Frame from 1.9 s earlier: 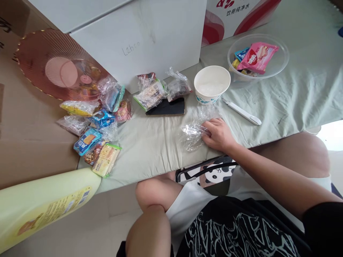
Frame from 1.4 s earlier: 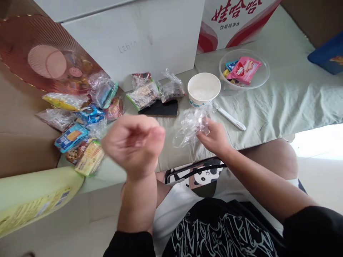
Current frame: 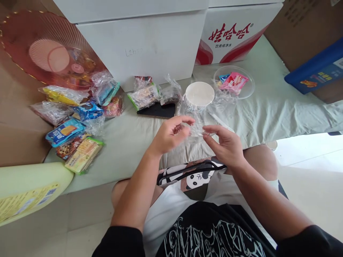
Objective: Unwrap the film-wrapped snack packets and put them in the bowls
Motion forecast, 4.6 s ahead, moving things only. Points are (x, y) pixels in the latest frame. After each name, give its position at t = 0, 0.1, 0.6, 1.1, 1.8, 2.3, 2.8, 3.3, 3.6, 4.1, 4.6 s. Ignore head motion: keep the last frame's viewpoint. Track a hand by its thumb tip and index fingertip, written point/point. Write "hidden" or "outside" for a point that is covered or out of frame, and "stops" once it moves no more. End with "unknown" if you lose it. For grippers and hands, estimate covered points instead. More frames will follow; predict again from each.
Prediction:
crumpled clear plastic film: (199, 120) (200, 120) (202, 145) (193, 139) (198, 131) (212, 101) hidden hidden hidden hidden hidden
white utility knife: (219, 120) (219, 120) (219, 120) (219, 120) (219, 120) (219, 120) (219, 120) (219, 120) (219, 120) (219, 123) (208, 127)
dark melon seed packet: (170, 94) (170, 94) (170, 94) (170, 94) (170, 94) (170, 94) (170, 94) (167, 90) (165, 80) (172, 117) (181, 120)
clear plastic film sheet: (170, 89) (170, 89) (170, 89) (170, 89) (170, 89) (170, 89) (170, 89) (165, 89) (162, 79) (175, 118) (185, 122)
left hand: (192, 129)/(193, 124) (193, 136)/(195, 121) (193, 127)/(189, 135) (190, 135)/(191, 130) (197, 131)/(195, 124) (178, 119)/(180, 114) (164, 114)/(166, 113) (159, 114)/(161, 115) (165, 109)/(163, 104) (172, 119)/(166, 112) (180, 122)/(173, 115)
right hand: (203, 137)/(202, 126) (203, 136)/(202, 122) (215, 131)/(208, 134) (197, 136)/(199, 135) (200, 136)/(201, 128) (208, 107)/(210, 105) (181, 86)/(185, 81) (167, 97)/(171, 86) (167, 99)/(166, 75) (222, 127)/(225, 121) (211, 135)/(204, 135)

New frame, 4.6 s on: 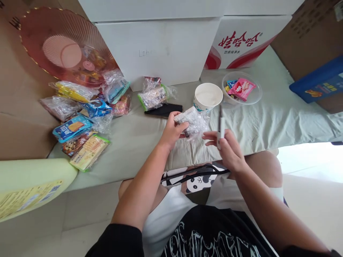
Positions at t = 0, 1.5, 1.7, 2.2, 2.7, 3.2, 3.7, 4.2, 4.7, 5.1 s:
dark melon seed packet: (191, 122) (192, 138) (192, 141) (191, 136) (189, 139) (197, 130) (266, 69) (252, 88) stops
brown snack packet with red edge: hidden hidden hidden hidden hidden (204, 129) (256, 75) (252, 83) stops
clear plastic film sheet: (196, 124) (193, 139) (195, 144) (201, 135) (183, 141) (161, 135) (161, 124) (183, 134) (191, 134) (198, 125)
left hand: (190, 124)/(183, 117) (190, 135)/(192, 126) (192, 147)/(196, 131) (166, 119)/(166, 117) (185, 126)/(182, 132) (114, 118)/(133, 133) (142, 107)/(142, 120) (187, 141)/(184, 147) (144, 106)/(154, 109) (193, 126)/(186, 131)
right hand: (223, 138)/(214, 138) (199, 147)/(194, 129) (205, 145)/(200, 143) (233, 142)/(229, 138) (194, 151)/(193, 143) (204, 132)/(196, 132) (252, 77)/(261, 71) (197, 151)/(192, 120) (203, 136)/(208, 138) (209, 137)/(216, 137)

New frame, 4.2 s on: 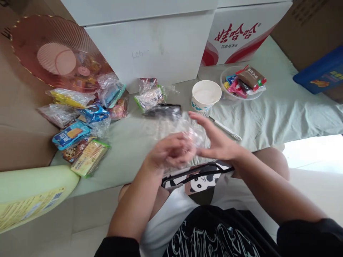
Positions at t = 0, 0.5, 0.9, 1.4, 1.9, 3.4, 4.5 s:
clear plastic film sheet: (180, 136) (190, 134) (196, 124) (191, 133) (188, 131) (198, 139) (188, 146)
left hand: (183, 143)/(181, 149) (139, 108)/(150, 110) (192, 126)/(184, 131) (168, 118)/(160, 122) (161, 118)/(154, 122) (176, 132)/(170, 138) (189, 133)/(188, 128)
right hand: (196, 153)/(190, 120) (203, 135)/(208, 137) (209, 137)/(217, 136) (217, 137)/(220, 123) (224, 139)/(218, 125) (233, 163)/(235, 169) (203, 136)/(207, 134)

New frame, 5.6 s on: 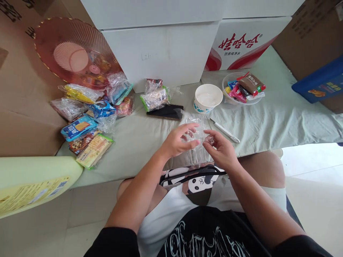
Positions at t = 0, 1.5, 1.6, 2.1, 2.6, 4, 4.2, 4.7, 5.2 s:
brown snack packet with red edge: (251, 84) (251, 84) (251, 84) (251, 84) (251, 84) (240, 88) (232, 88) (239, 92) (236, 94)
clear plastic film sheet: (196, 137) (200, 140) (199, 142) (206, 142) (186, 122) hidden hidden hidden hidden
left hand: (199, 141)/(196, 125) (195, 137)/(193, 135) (191, 135)/(190, 133) (201, 139)/(198, 137) (189, 123)/(185, 119) (240, 97)/(245, 81) (234, 96)/(237, 81) (241, 98)/(238, 101) (174, 108)/(169, 97)
right hand: (203, 142)/(201, 135) (210, 138)/(210, 138) (213, 138)/(211, 142) (203, 144)/(204, 139) (230, 110)/(226, 114) (252, 93)/(255, 89) (247, 96)/(251, 93) (259, 96)/(259, 91) (248, 114)/(252, 110)

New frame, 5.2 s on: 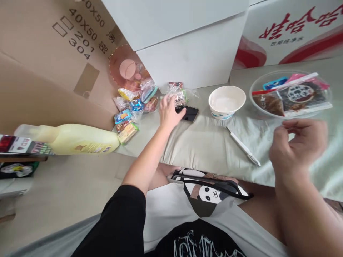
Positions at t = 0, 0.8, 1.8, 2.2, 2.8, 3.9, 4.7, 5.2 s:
white utility knife: (244, 147) (244, 147) (244, 147) (238, 137) (219, 136) (244, 134) stops
green-edged cracker packets: (179, 98) (174, 96) (205, 126) (192, 117) (204, 123) (197, 132) (190, 130) (194, 141)
clear cling film wrapper: (181, 96) (176, 94) (206, 125) (192, 118) (205, 124) (192, 128) (188, 137) (195, 147)
left hand: (185, 110)/(182, 99) (176, 107)/(168, 99) (208, 136)/(208, 125) (195, 130)/(195, 120) (203, 137)/(203, 131) (188, 122)/(186, 119) (192, 157)/(195, 157) (188, 138)/(187, 139)
right hand: (276, 131)/(282, 128) (245, 132)/(245, 130) (224, 140)/(217, 135) (232, 137)/(233, 136) (213, 133)/(215, 149) (208, 147)/(197, 141) (211, 146)/(207, 139) (202, 152)/(199, 153)

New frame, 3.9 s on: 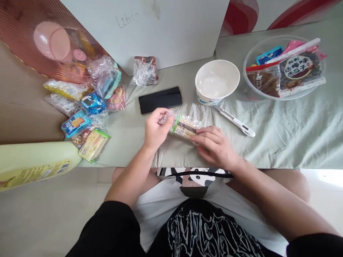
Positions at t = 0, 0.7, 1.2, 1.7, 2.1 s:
green-edged cracker packets: (186, 128) (177, 126) (183, 139) (213, 130) (244, 121)
clear cling film wrapper: (178, 124) (175, 136) (184, 145) (184, 146) (178, 129)
left hand: (172, 116)/(169, 112) (185, 163)/(188, 162) (175, 136)/(174, 138) (179, 128)/(182, 136) (160, 117)/(155, 122)
right hand: (201, 145)/(188, 141) (204, 143)/(199, 136) (194, 150)/(190, 151) unknown

